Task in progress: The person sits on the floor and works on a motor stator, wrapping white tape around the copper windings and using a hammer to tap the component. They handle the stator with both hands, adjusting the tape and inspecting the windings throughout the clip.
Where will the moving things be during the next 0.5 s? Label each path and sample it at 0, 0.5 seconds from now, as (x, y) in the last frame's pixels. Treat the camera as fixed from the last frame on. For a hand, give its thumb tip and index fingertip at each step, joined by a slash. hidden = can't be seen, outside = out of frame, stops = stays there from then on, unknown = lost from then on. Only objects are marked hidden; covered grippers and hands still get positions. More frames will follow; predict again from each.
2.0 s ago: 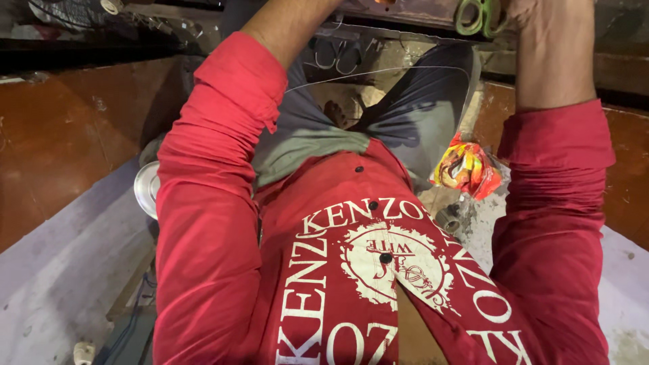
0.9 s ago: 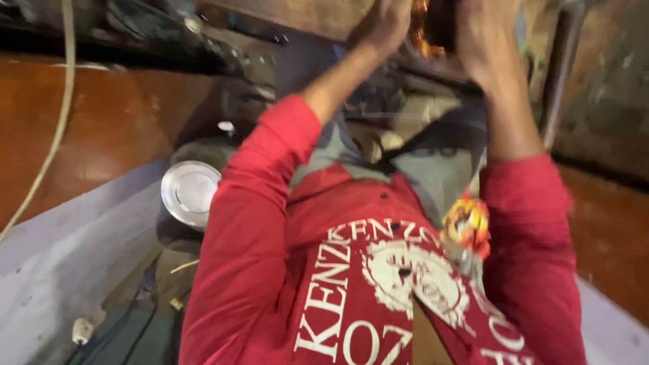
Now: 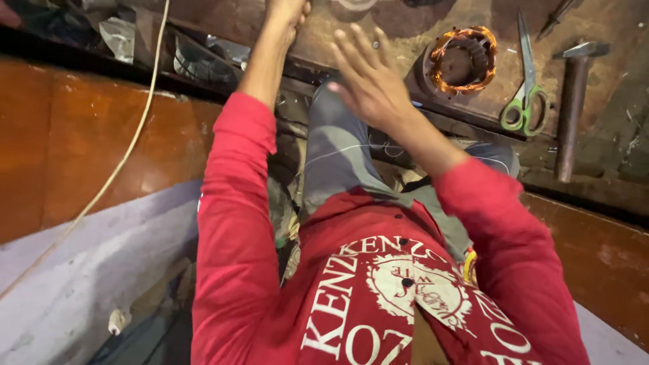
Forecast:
left hand: outside/(312, 4) (270, 67)/(263, 72)

